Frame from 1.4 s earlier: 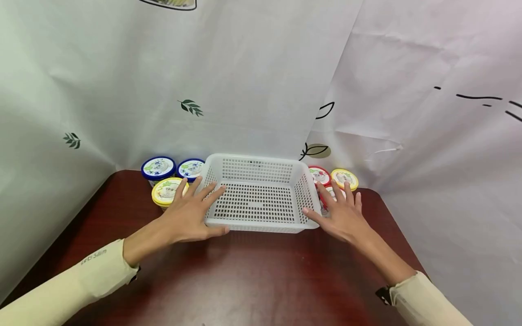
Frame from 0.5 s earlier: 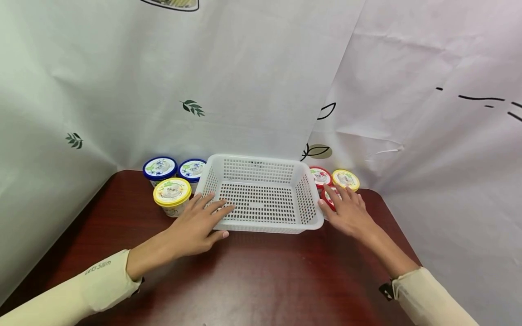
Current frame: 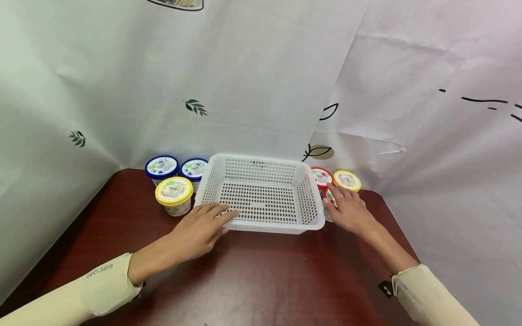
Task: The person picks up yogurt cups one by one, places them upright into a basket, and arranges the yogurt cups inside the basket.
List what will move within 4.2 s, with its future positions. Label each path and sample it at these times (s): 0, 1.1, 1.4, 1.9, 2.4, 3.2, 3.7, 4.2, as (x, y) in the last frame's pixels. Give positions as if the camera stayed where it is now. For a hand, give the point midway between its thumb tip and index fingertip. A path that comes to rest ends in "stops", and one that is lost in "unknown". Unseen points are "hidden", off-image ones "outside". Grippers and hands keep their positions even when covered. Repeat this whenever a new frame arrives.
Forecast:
right hand: (324, 195) (325, 195) (325, 197) (326, 199) (325, 204) (326, 207) (326, 204) (329, 194)

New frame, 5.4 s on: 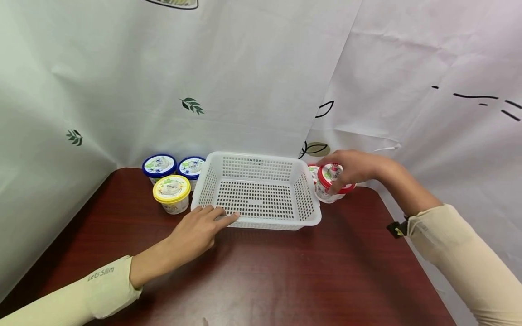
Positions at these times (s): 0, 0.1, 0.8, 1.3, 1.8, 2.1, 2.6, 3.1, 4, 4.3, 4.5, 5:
yogurt cup with red lid: (333, 183) (332, 183) (317, 186) (309, 189) (298, 198) (296, 200) (293, 201) (293, 203) stops
right hand: (320, 182) (319, 182) (305, 185) (296, 189) (286, 198) (281, 201) (280, 202) (278, 204) stops

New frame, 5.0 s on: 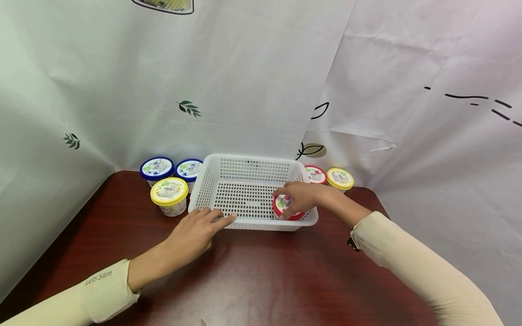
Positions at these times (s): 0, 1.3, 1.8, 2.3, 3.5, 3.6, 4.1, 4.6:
right hand: (273, 209) (280, 203) (287, 199) (294, 195) (309, 190) (311, 189) (319, 188) (322, 187)

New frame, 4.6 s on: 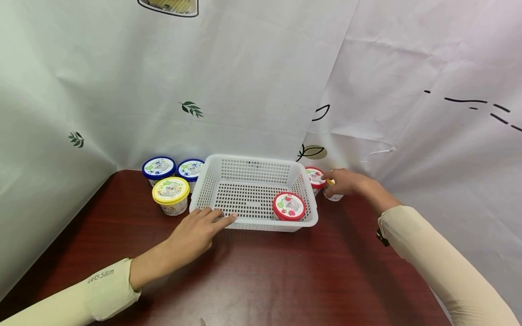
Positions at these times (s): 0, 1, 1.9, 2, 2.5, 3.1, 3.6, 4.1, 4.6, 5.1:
right hand: (322, 189) (330, 185) (331, 183) (331, 182) (330, 184) (332, 185) (331, 183) (332, 187) stops

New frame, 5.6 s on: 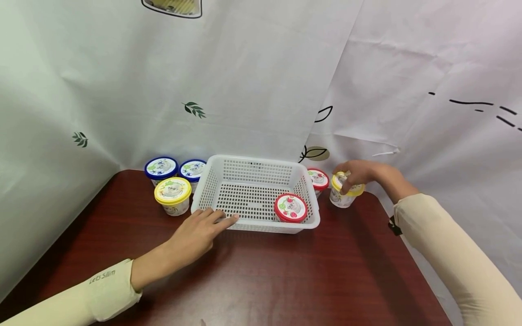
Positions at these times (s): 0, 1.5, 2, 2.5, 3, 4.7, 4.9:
yogurt cup with yellow lid: (346, 189) (336, 183) (331, 179) (328, 174) (321, 171) (297, 173) (296, 175)
right hand: (336, 186) (326, 178) (320, 174) (317, 171) (309, 167) (285, 170) (283, 172)

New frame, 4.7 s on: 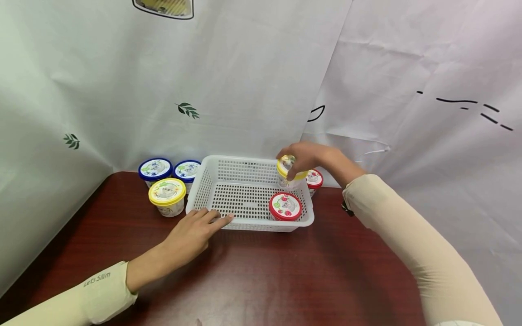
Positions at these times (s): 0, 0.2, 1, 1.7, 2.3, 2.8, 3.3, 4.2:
yogurt cup with yellow lid: (291, 172) (290, 174) (286, 178) (283, 180) stops
right hand: (279, 169) (277, 171) (273, 175) (270, 178) (268, 180) stops

